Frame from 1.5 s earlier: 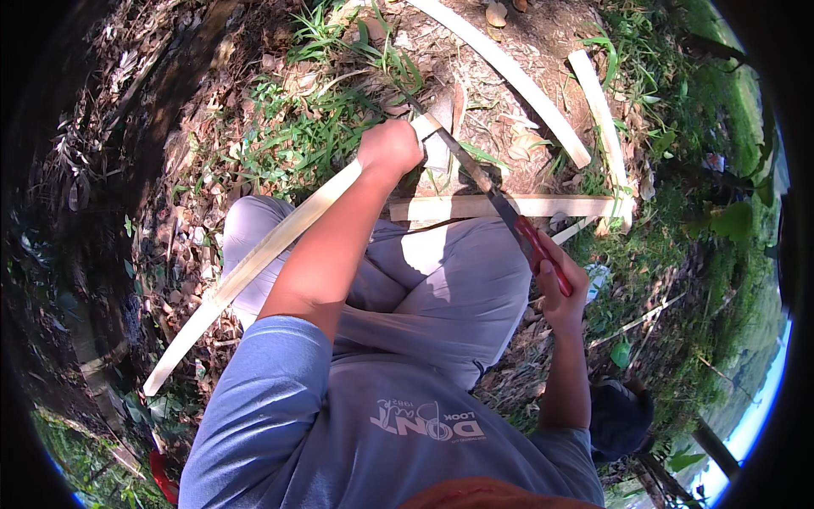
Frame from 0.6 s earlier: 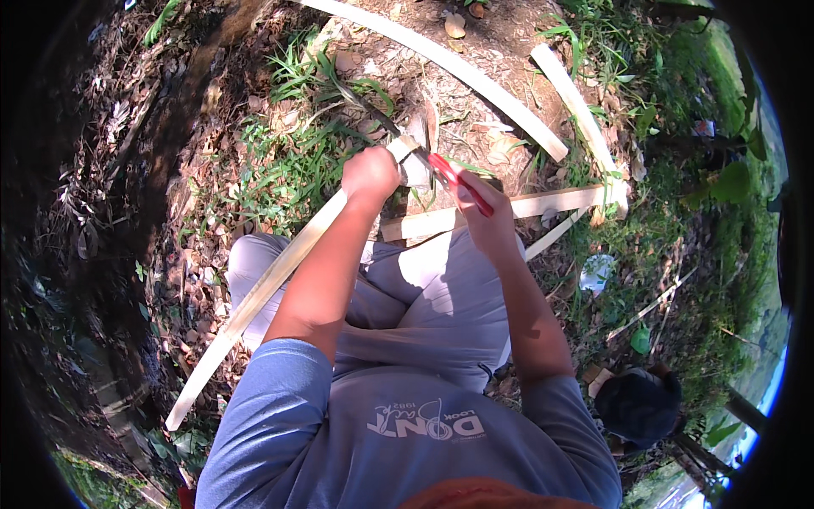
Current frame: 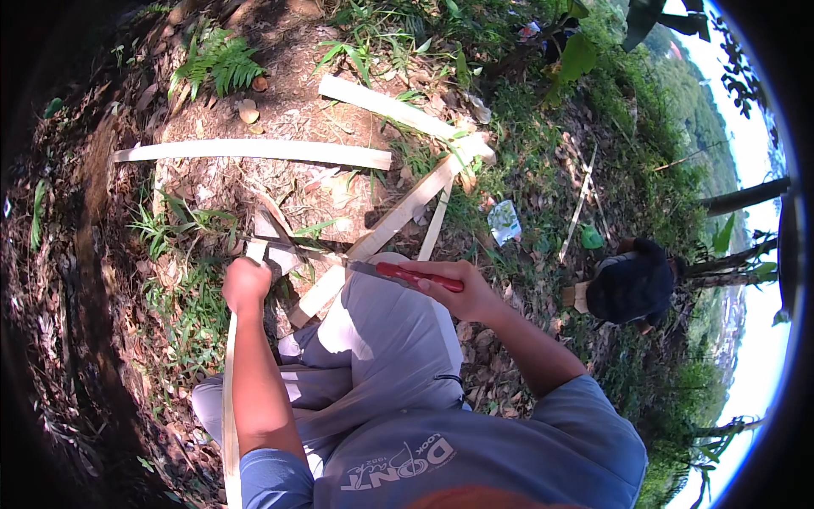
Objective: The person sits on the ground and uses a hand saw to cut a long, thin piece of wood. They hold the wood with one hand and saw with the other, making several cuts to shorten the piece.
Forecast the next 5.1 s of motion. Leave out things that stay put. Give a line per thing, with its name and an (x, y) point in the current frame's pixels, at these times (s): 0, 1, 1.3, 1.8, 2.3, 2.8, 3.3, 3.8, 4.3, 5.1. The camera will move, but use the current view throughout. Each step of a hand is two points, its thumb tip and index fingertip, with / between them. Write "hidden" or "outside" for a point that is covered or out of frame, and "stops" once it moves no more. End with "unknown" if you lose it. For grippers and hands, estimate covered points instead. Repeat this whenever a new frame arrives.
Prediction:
hand saw with red handle: (350, 265) (362, 248) (315, 246) (256, 237) (273, 246) (348, 267) (366, 238) (360, 257) (348, 274) (353, 261)
long thin wooden strip: (229, 375) (230, 413) (231, 405) (231, 408) (231, 412) (231, 422) (235, 420) stops
left hand: (263, 269)/(253, 273) (279, 264)/(264, 271) (280, 264)/(266, 277) (284, 264)/(269, 277) (283, 260)/(271, 276) (282, 256)/(272, 272) (284, 260)/(268, 273) (283, 266)/(266, 271) (278, 268)/(266, 271) (274, 268)/(266, 270)
right hand: (417, 284)/(401, 264) (448, 289)/(437, 264) (372, 270)/(363, 245) (297, 245)/(290, 230) (325, 250)/(314, 237) (428, 283)/(416, 265) (468, 262)/(446, 244) (434, 290)/(427, 265) (421, 304)/(412, 281) (419, 272)/(408, 257)

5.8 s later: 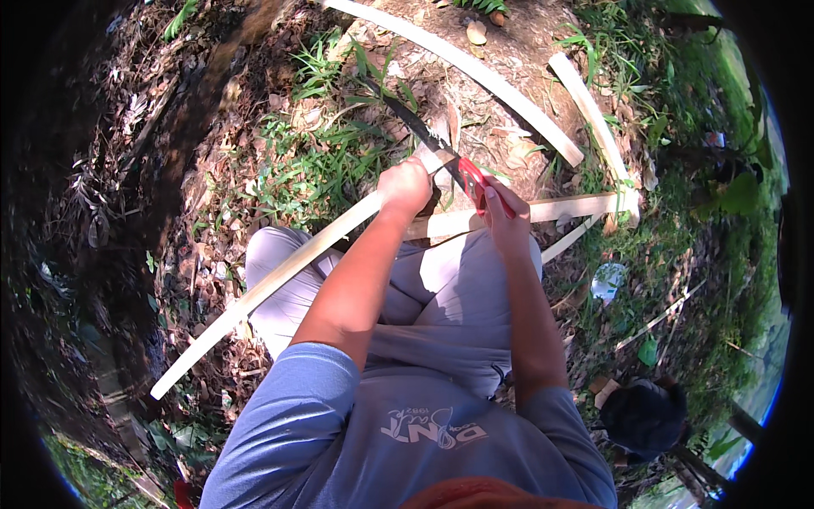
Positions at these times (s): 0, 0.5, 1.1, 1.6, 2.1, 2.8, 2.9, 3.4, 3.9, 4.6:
hand saw with red handle: (448, 157) (471, 174) (481, 192) (443, 146) (466, 172) (495, 201) (474, 176) (460, 168) (457, 150) (553, 246)
long thin wooden strip: (282, 272) (287, 265) (282, 271) (284, 264) (284, 264) (306, 229) (315, 220) (309, 222) (308, 223) (284, 261)
left hand: (426, 176)/(409, 174) (413, 162)/(405, 155) (404, 162)/(403, 163) (403, 164)/(400, 164) (400, 164)/(396, 166) (400, 162)/(388, 165) (401, 163)/(389, 165) (399, 163)/(387, 165) (401, 162)/(388, 163) (422, 164)/(405, 164)
right hand: (489, 190)/(484, 177) (515, 222)/(510, 205) (530, 231)/(527, 212) (486, 181)/(482, 172) (509, 218)/(506, 201) (533, 262)/(531, 237) (512, 233)/(508, 209) (495, 219)/(491, 197) (487, 190)/(484, 171) (592, 326)/(590, 302)

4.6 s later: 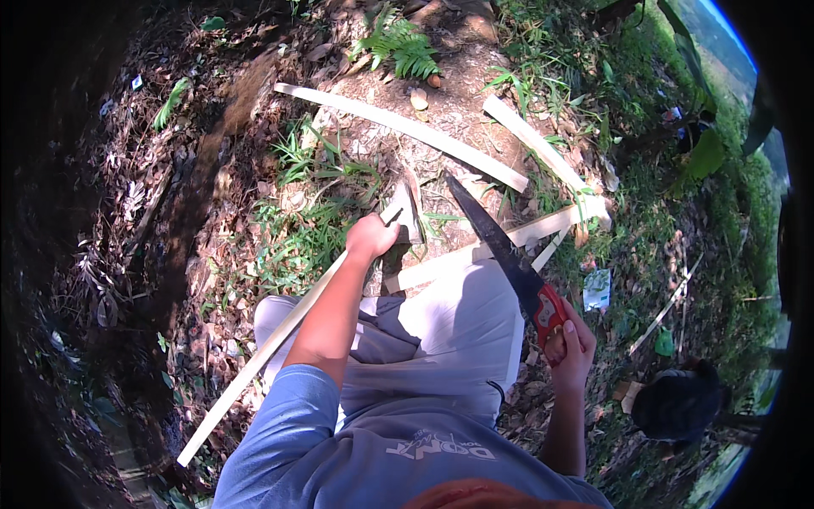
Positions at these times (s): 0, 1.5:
hand saw with red handle: (513, 263) (451, 306)
long thin wooden strip: (287, 326) (262, 385)
left hand: (393, 225)/(380, 228) (298, 294)/(287, 289)
right hand: (568, 322)/(562, 302) (517, 384)/(513, 352)

